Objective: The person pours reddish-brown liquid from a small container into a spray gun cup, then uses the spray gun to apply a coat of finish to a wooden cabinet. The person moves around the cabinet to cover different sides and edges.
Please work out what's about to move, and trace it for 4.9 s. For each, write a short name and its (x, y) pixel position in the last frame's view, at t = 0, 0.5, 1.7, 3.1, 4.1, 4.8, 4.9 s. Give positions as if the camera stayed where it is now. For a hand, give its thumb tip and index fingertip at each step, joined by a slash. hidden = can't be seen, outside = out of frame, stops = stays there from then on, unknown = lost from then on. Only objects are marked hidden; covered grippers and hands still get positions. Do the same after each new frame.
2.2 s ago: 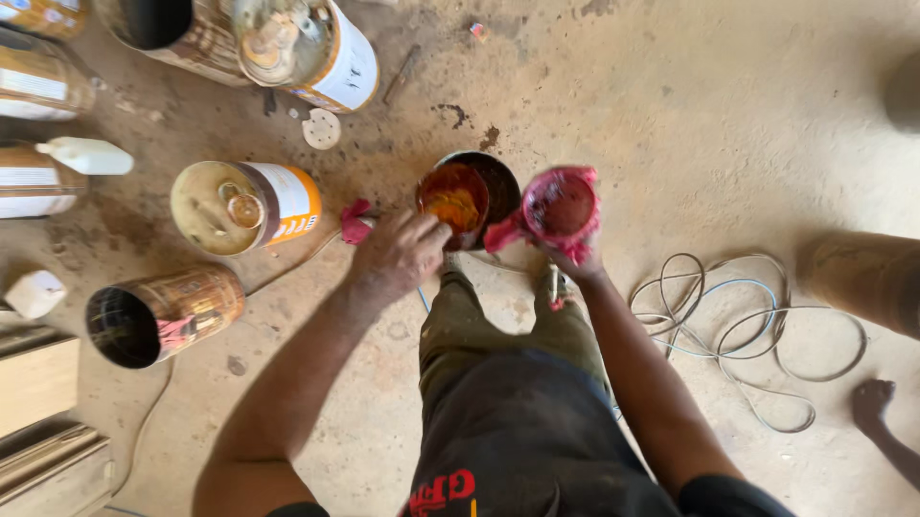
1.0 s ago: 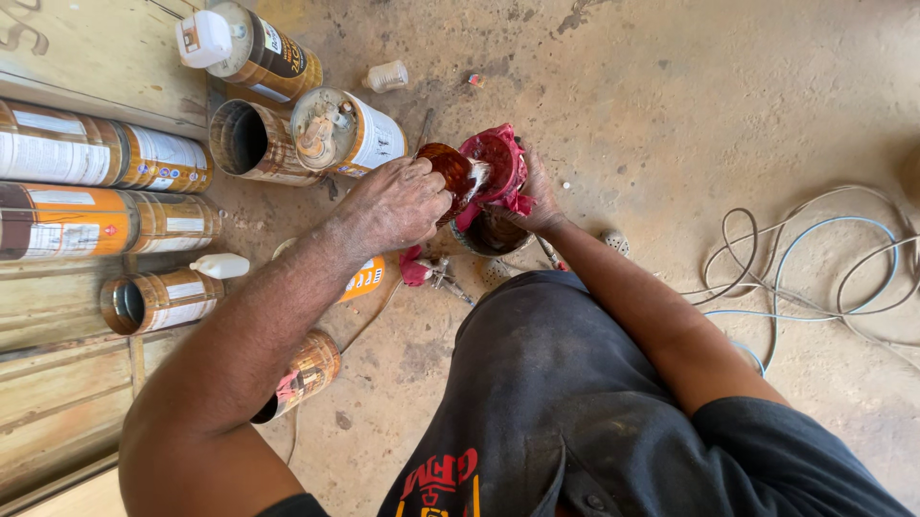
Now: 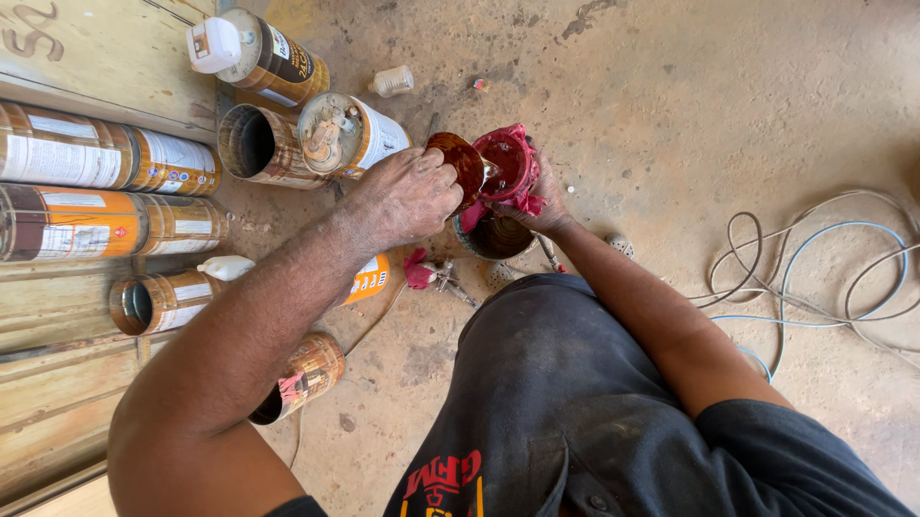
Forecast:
amber plastic container: (453, 167) (459, 163) (475, 163) (482, 161) (478, 155) (451, 158) (451, 157)
spray gun with red cloth on its cup: (505, 168) (509, 169) (522, 175) stops
left hand: (441, 206)/(438, 201) (446, 206)/(442, 201) (463, 210)/(458, 203) (474, 212)/(468, 204) (468, 212)/(463, 202) (476, 214)/(469, 205) (477, 215)/(470, 205)
right hand: (488, 211)/(515, 131) (494, 210)/(518, 135) (505, 218)/(530, 142) (508, 222)/(536, 144) stops

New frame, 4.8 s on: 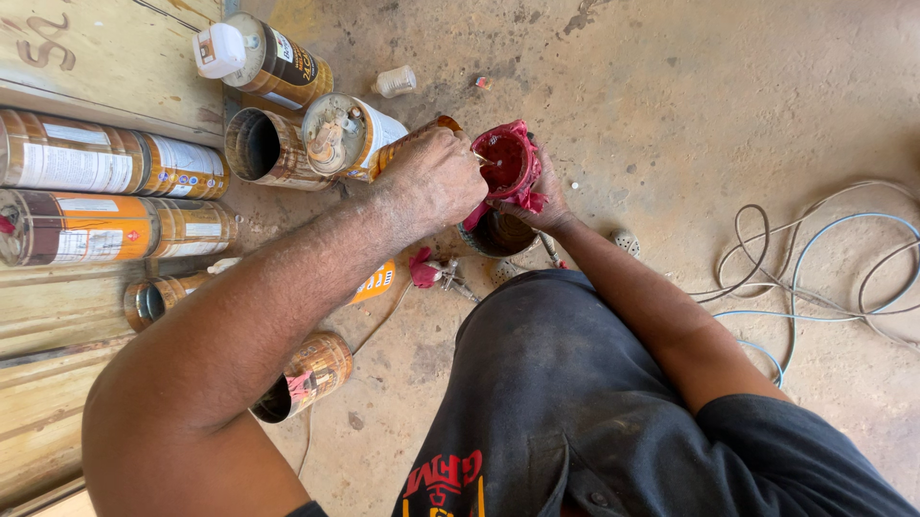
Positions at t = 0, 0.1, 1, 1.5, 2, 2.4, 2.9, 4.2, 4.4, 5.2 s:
amber plastic container: (423, 141) (422, 140) (416, 146) (413, 146) (420, 151) (457, 141) (486, 204) (510, 218) (488, 212) (429, 187)
spray gun with red cloth on its cup: (505, 165) (505, 167) (513, 163) (515, 163) (519, 167) (514, 166) (562, 198) (648, 213) (609, 182) (503, 166)
left hand: (450, 197)/(443, 188) (451, 198)/(444, 189) (469, 202)/(460, 190) (470, 201)/(464, 187) (479, 205)/(468, 189) (449, 190)/(441, 186) (483, 224)/(489, 214) (511, 235)/(512, 223) (488, 241)/(487, 230) (418, 222)/(410, 214)
right hand: (487, 208)/(518, 129) (487, 209)/(516, 131) (493, 207)/(524, 120) (492, 209)/(522, 120) (494, 210)/(524, 127) (501, 210)/(526, 133) (550, 222)/(555, 176) (635, 225)/(652, 192) (592, 204)/(601, 162) (487, 207)/(494, 144)

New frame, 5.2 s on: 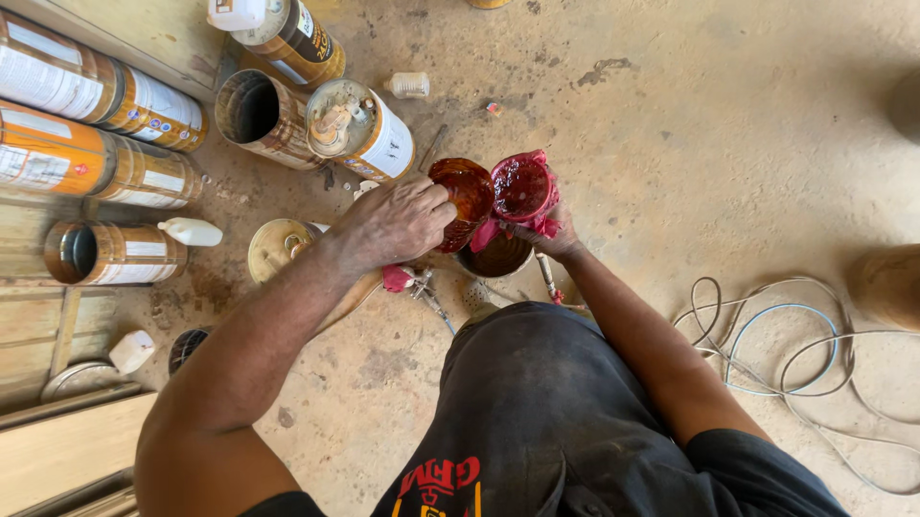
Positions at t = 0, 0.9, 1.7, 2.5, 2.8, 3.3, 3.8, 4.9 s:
amber plastic container: (459, 197) (471, 206) (476, 203) (477, 204) (479, 202) (481, 200) (484, 197) (489, 193)
left hand: (440, 227)/(435, 218) (450, 238)/(450, 224) (456, 242)/(453, 226) (458, 243)/(455, 229) (460, 242)/(457, 229) (464, 237)/(460, 227) (465, 233)/(459, 226) (472, 232)/(465, 226)
right hand: (499, 227)/(517, 170) (494, 234)/(520, 168) (494, 236)/(521, 170) (494, 237)/(523, 170) (496, 237)/(526, 167) (496, 238)/(526, 165) (498, 238)/(526, 165) (502, 241)/(537, 165)

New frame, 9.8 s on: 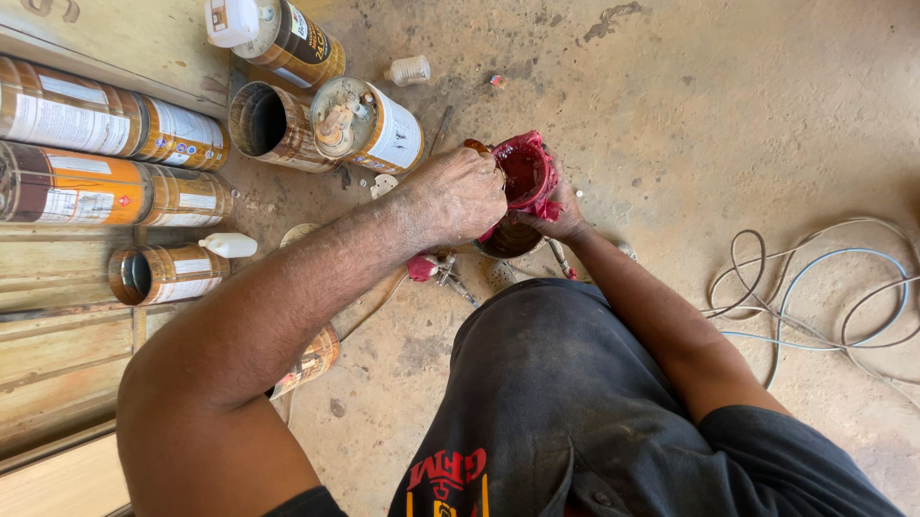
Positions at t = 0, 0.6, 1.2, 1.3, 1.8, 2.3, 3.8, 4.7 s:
amber plastic container: (477, 155) (479, 151) (478, 148) (477, 148) (476, 144) (474, 144) (475, 193) hidden
spray gun with red cloth on its cup: (525, 175) (529, 174) (529, 174) (528, 174) (530, 173) (531, 172) (558, 199) (654, 213)
left hand: (474, 214)/(470, 204) (479, 213)/(471, 204) (480, 213)/(472, 204) (481, 213)/(473, 205) (480, 213)/(474, 203) (482, 211)/(477, 202) (464, 226)/(469, 212) (513, 245)/(504, 222)
right hand: (503, 219)/(527, 142) (506, 218)/(530, 141) (507, 220)/(530, 140) (507, 220)/(531, 140) (506, 218)/(533, 137) (507, 218)/(532, 138) (541, 232)/(556, 174) (643, 222)/(675, 183)

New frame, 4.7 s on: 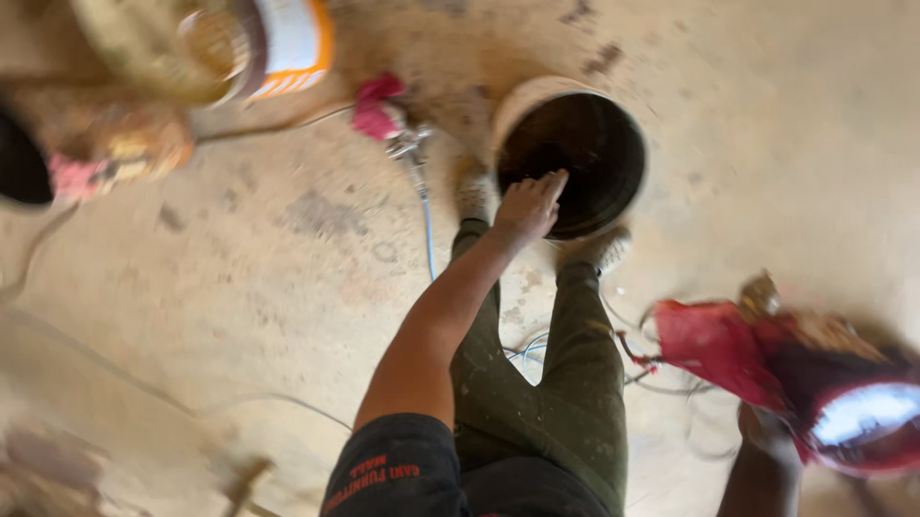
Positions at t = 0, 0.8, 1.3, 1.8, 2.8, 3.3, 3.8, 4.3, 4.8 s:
spray gun with red cloth on its cup: (805, 376) (798, 367) (861, 401) outside outside outside outside outside hidden
round stained white lid: (213, 42) (214, 26) (596, 243) outside outside outside outside hidden hidden
long grey air hose: (714, 344) (714, 344) (714, 344) (714, 344) (714, 344) (714, 344) (714, 344) (714, 344) outside
left hand: (549, 202)/(558, 163) (231, 39)/(193, 23) (497, 162)/(576, 148) outside outside outside outside outside unknown
right hand: (796, 397)/(858, 352) (801, 378)/(886, 367) (786, 388)/(860, 362) outside outside outside outside unknown

